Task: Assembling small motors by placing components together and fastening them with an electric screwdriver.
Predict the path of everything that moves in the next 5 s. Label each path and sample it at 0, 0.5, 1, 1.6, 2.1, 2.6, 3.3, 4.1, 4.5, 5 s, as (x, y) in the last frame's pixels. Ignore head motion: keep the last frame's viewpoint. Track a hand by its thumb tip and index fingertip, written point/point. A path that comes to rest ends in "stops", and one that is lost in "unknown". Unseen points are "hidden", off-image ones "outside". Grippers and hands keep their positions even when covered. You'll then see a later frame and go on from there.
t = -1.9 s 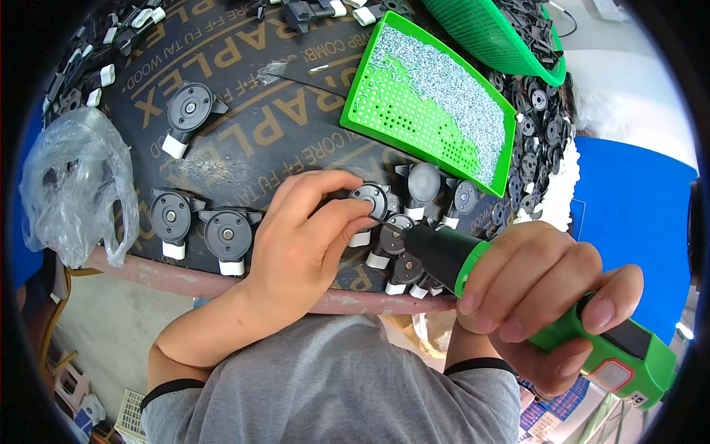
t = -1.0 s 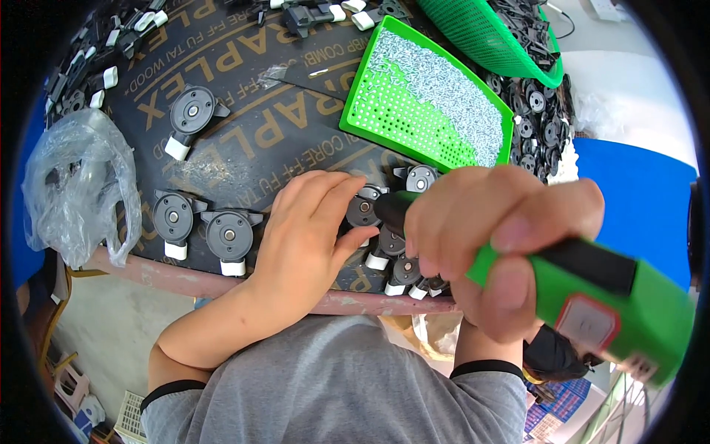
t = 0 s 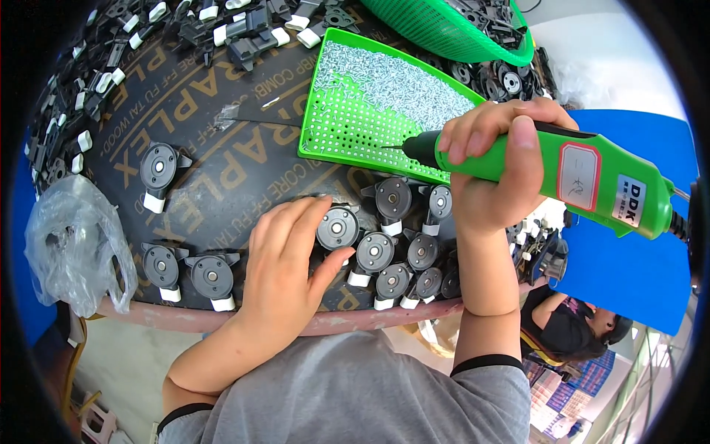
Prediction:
green electric screwdriver: (544, 166) (479, 352) (477, 345) (480, 340) (498, 344) (488, 352) (472, 344) (558, 171) (552, 173) (455, 402)
round black motor with white tab: (212, 276) (212, 276) (212, 276) (212, 276) (212, 276) (212, 276) (212, 276) (234, 264) (308, 262) (318, 259)
left hand: (342, 253)/(324, 199) (341, 250)/(331, 198) (342, 252)/(334, 198) (340, 251)/(334, 199) (335, 254)/(334, 241) (336, 258)/(335, 234) (335, 246)/(331, 201) (224, 287)/(225, 249) (301, 285)/(306, 242) (321, 282)/(314, 235)
right hand: (521, 123)/(528, 96) (476, 397)/(518, 338) (460, 378)/(499, 323) (468, 387)/(503, 336) (507, 405)/(545, 349) (507, 413)/(537, 366) (468, 346)/(477, 274) (527, 122)/(542, 107) (521, 135)/(543, 111) (437, 427)/(483, 378)

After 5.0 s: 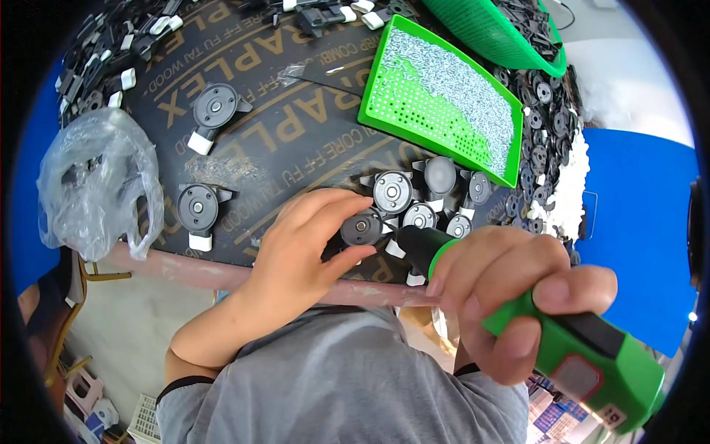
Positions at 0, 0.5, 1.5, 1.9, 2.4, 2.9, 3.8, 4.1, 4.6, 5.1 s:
green electric screwdriver: (538, 326) (536, 306) (577, 151) (601, 200) (497, 333) (493, 328) (580, 154) (577, 161) (511, 342) (502, 347)
right hand: (518, 360)/(562, 297) (449, 346)/(500, 280) (556, 111)/(566, 95) (619, 178)/(626, 147) (496, 365)/(537, 307) (491, 351)/(527, 291) (567, 116)/(577, 101) (566, 122)/(578, 106) (512, 382)/(552, 335) (480, 370)/(524, 326)

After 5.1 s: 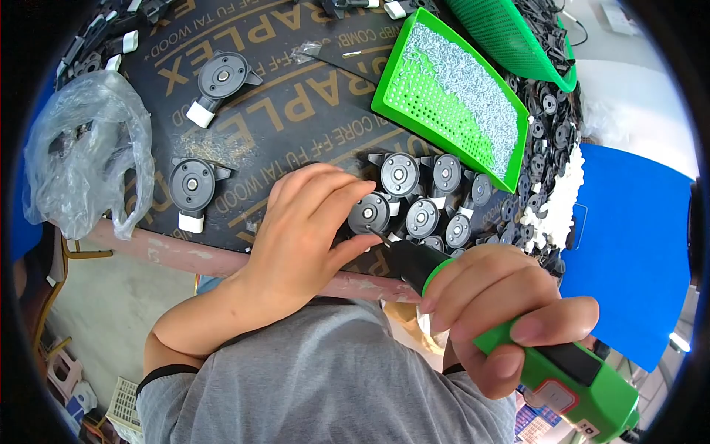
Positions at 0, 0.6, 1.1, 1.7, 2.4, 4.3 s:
green electric screwdriver: (516, 344) (585, 297) (587, 174) (606, 216) (555, 309) (513, 318)
round black motor with white tab: (368, 213) (383, 213) stops
round black motor with white tab: (192, 184) (192, 184) (247, 190) (340, 206) (345, 206) (347, 203)
left hand: (361, 241)/(368, 186) (332, 243)/(333, 173) (233, 219)/(234, 165) (338, 234)/(340, 178) (343, 233)/(347, 180) (345, 232)/(344, 175)
right hand: (494, 367)/(538, 324) (618, 307)/(644, 257) (569, 132)/(583, 122) (619, 193)/(632, 168) (474, 331)/(531, 250) (477, 355)/(543, 286)

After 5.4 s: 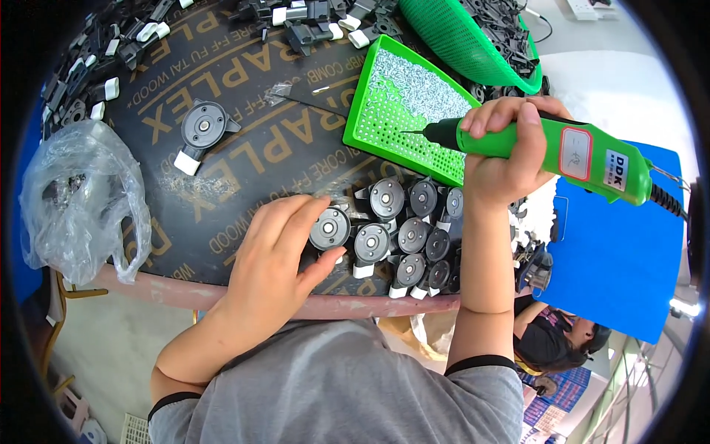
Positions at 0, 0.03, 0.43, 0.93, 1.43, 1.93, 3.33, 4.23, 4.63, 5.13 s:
green electric screwdriver: (546, 147) (545, 147) (566, 185) (481, 343) (500, 334) (556, 173) (522, 225) (551, 146) (573, 160) (548, 178)
round black motor with white tab: (328, 228) (329, 228) (328, 228) (332, 226) (333, 227) (349, 238) stops
round black motor with white tab: (204, 125) (204, 125) (204, 125) (204, 125) (204, 125) (241, 144) (322, 197) (352, 186) stops
left hand: (331, 252)/(322, 199) (331, 252)/(322, 199) (330, 253)/(321, 200) (331, 253)/(329, 200) (331, 257)/(331, 205) (217, 169)/(239, 121) (307, 216)/(327, 173) (345, 212)/(352, 164) stops
right hand: (529, 110)/(535, 93) (530, 111)/(535, 94) (577, 157)/(590, 129) (447, 365)/(489, 322) (465, 328)/(486, 264) (536, 125)/(549, 115) (433, 198)/(453, 155) (524, 109)/(531, 98) (574, 134)/(572, 110) (511, 136)/(513, 101)

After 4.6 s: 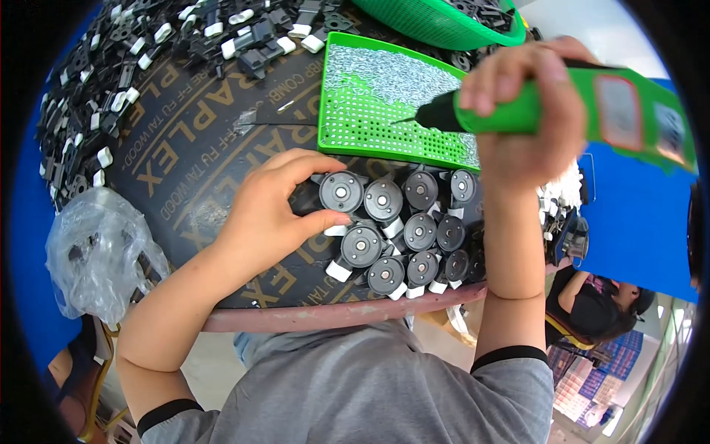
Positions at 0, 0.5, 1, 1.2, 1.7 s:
green electric screwdriver: (566, 105) (503, 136) (500, 110) (519, 118) (532, 77)
right hand: (557, 71)/(545, 42) (429, 96)/(422, 50) (374, 102)/(385, 59) (479, 92)/(460, 52) (479, 43)/(486, 29)

